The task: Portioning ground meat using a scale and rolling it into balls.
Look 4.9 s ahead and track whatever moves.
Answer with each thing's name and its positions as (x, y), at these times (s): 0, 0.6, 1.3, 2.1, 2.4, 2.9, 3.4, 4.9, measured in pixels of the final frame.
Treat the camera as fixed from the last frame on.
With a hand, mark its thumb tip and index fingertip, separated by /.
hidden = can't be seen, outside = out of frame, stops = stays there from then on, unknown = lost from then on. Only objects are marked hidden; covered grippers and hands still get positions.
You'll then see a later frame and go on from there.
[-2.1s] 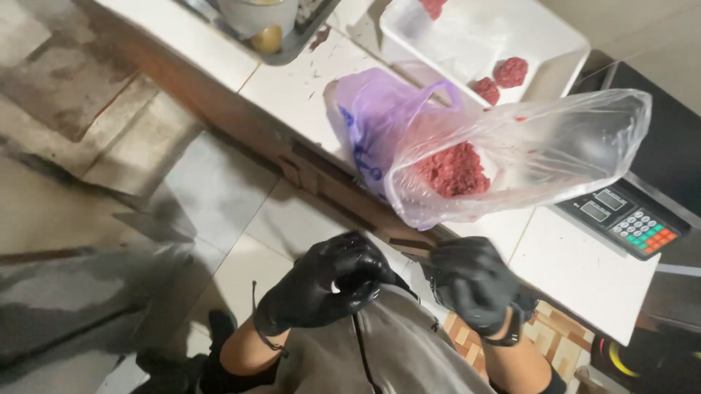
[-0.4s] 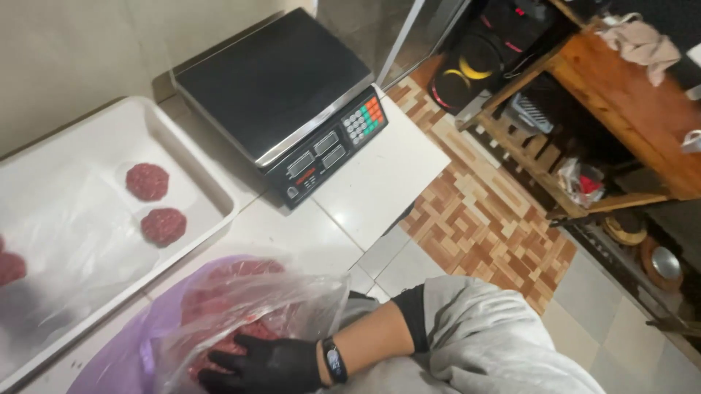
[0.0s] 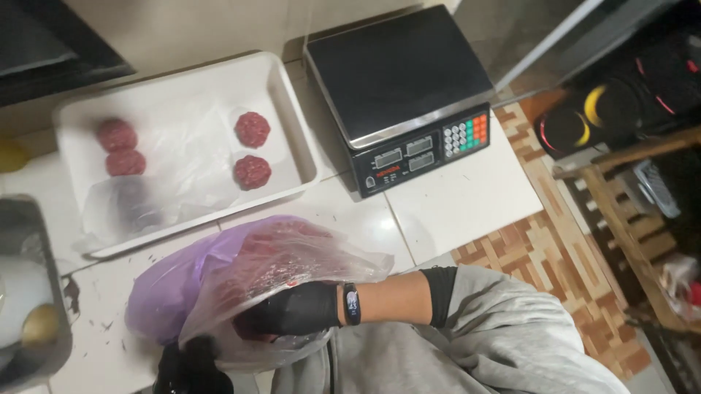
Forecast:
clear plastic bag of ground meat: (274, 295) (241, 298) (224, 308) stops
portion of ground meat: hidden hidden (228, 284) (227, 292) (229, 295) (245, 280) (350, 78) (370, 95)
small lump of ground meat: hidden hidden hidden hidden hidden (221, 305) (248, 302) (375, 263)
right hand: (268, 327)/(245, 324) (248, 274)/(235, 275) (243, 243)/(225, 249) (235, 271)/(213, 259) (238, 261)/(212, 255) (243, 240)/(228, 249) (371, 45)/(347, 55) (382, 267)/(374, 239)

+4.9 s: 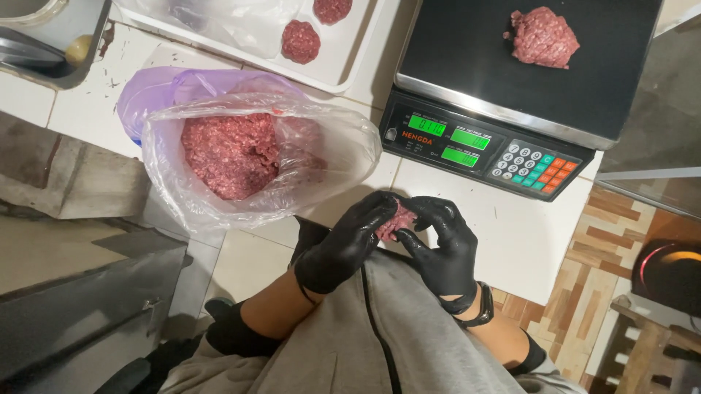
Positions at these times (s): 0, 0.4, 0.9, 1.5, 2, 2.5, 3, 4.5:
small lump of ground meat: (394, 221) (387, 224) (363, 222) (366, 223) (362, 221) (377, 228) (380, 233) (377, 240)
left hand: (386, 212)/(402, 202) (392, 222)/(402, 214) (355, 237)/(361, 210) (365, 234)/(366, 207) (349, 226)/(360, 206) (364, 219)/(383, 208) (372, 230)/(386, 214) (376, 236)/(388, 212)
right hand: (397, 230)/(411, 200) (405, 228)/(408, 213) (493, 89)/(498, 87) (537, 58)/(535, 34) (526, 114)/(528, 103) (382, 244)/(389, 216) (399, 234)/(401, 222) (386, 253)/(391, 223)

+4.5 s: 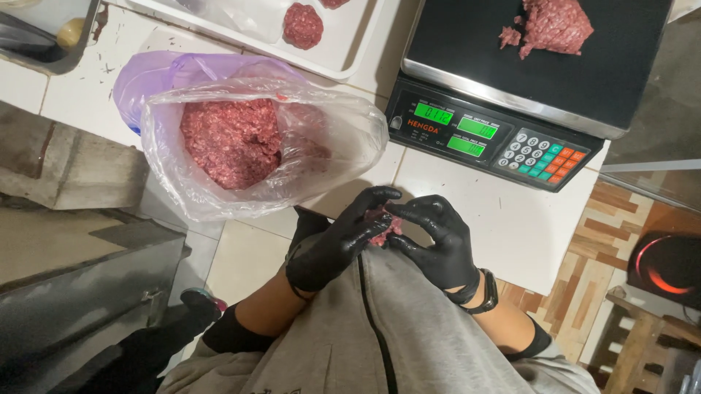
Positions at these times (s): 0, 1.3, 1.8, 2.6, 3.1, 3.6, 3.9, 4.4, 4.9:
small lump of ground meat: (382, 225) (375, 219) (387, 222) (370, 223) (342, 216) (231, 136) hidden hidden hidden
left hand: (381, 222)/(393, 198) (365, 217)/(376, 199) (381, 221)/(391, 199) (358, 210)/(377, 205) (327, 200)/(345, 197) (243, 138)/(237, 119) (308, 192)/(315, 172) (287, 214)/(293, 197) (296, 211)/(300, 193)
right hand: (391, 238)/(397, 208) (405, 222)/(405, 195) (397, 225)/(400, 208) (522, 70)/(530, 62) (515, 164)/(511, 159) (506, 170)/(503, 163) (415, 196)/(415, 182) (338, 154)/(340, 143) (368, 151)/(368, 145)

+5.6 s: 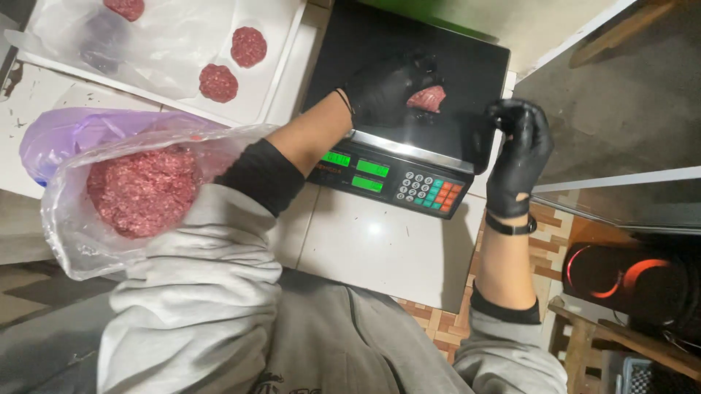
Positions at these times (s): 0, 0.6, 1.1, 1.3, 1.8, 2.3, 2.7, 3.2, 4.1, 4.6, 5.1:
portion of ground meat: (425, 98) (410, 78) (431, 84) (416, 32) (438, 86) (404, 207) (392, 232) (394, 224) (350, 223) (337, 199) (349, 228)
left hand: (435, 101)/(442, 56) (421, 52)/(425, 38) (437, 84)/(439, 77) (435, 18)/(435, 26) (452, 58)/(457, 71) (390, 169)/(428, 164) (378, 206)/(404, 187) (355, 192)/(387, 188) (312, 184)/(328, 176) (307, 180)/(319, 175) (314, 190)/(343, 192)
right hand: (526, 106)/(506, 100) (545, 169)/(525, 162) (514, 180)/(494, 175) (515, 181)/(497, 176) (489, 175)/(485, 160) (407, 207)/(407, 182) (404, 213)/(400, 206) (373, 223)/(376, 220) (342, 217)/(328, 215) unknown

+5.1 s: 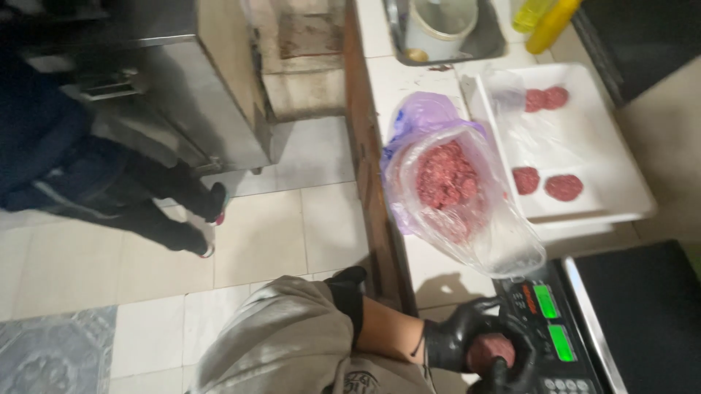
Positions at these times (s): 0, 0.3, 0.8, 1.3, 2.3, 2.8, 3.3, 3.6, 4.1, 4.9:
clear plastic bag of ground meat: (458, 195) (458, 195) (458, 195) (458, 195) (458, 195) (458, 195) (450, 198) (450, 181) (443, 180) (443, 184)
portion of ground meat: (491, 352) (486, 362) (491, 368) (475, 335) (529, 190) (522, 210) stops
left hand: (503, 303)/(525, 334) (495, 317)/(509, 334) (493, 305)/(514, 327) (491, 285)/(515, 307) (420, 158)/(439, 189) (403, 169)/(427, 181) (422, 192)/(431, 166) (417, 170)/(434, 121) (440, 198)/(454, 180) (430, 186)/(432, 180)
right hand: (464, 387)/(474, 376) (512, 348)/(506, 339) (495, 349)/(492, 348) (482, 315)/(482, 317) (530, 163)/(528, 170) (537, 180)/(543, 174) (551, 223)/(550, 219) (541, 179)/(535, 185) (516, 180)/(511, 188) (525, 184)/(519, 192)

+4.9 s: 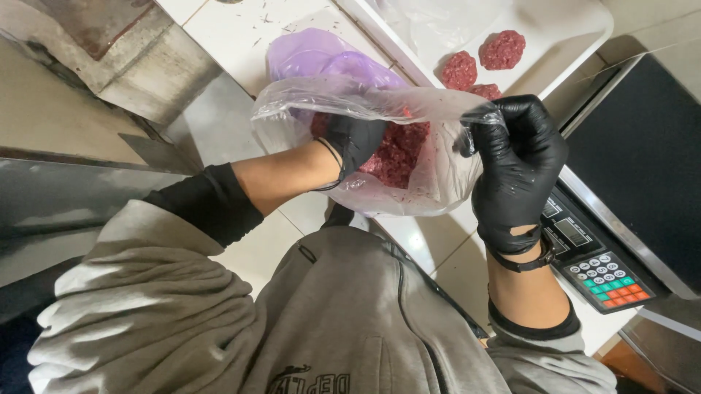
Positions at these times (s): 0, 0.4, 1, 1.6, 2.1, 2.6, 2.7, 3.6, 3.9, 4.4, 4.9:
clear plastic bag of ground meat: (383, 148) (384, 145) (387, 147) (383, 130) stops
portion of ground meat: hidden hidden (394, 133) (368, 162) (377, 164) (384, 172) (385, 172) (626, 186) (675, 159) outside outside
small lump of ground meat: hidden hidden hidden hidden hidden hidden hidden (676, 307) (655, 346) (624, 327) (490, 277)
left hand: (370, 116)/(369, 106) (396, 144)/(408, 126) (404, 135)/(422, 118) (374, 131)/(392, 108) (367, 127)/(397, 128) (398, 150)/(410, 132) (399, 151)/(412, 137) (627, 119)/(661, 144) outside/(680, 150) (665, 139)/(678, 130) (464, 256)/(477, 268)
right hand: (484, 118)/(480, 127) (502, 120)/(501, 128) (514, 128)/(513, 131) (392, 190)/(392, 155) (378, 187)/(381, 144) (406, 183)/(405, 149) (409, 185)/(407, 149) (693, 317)/(688, 290) (675, 358)/(678, 339) (635, 332)/(640, 315) (504, 284)/(519, 268)

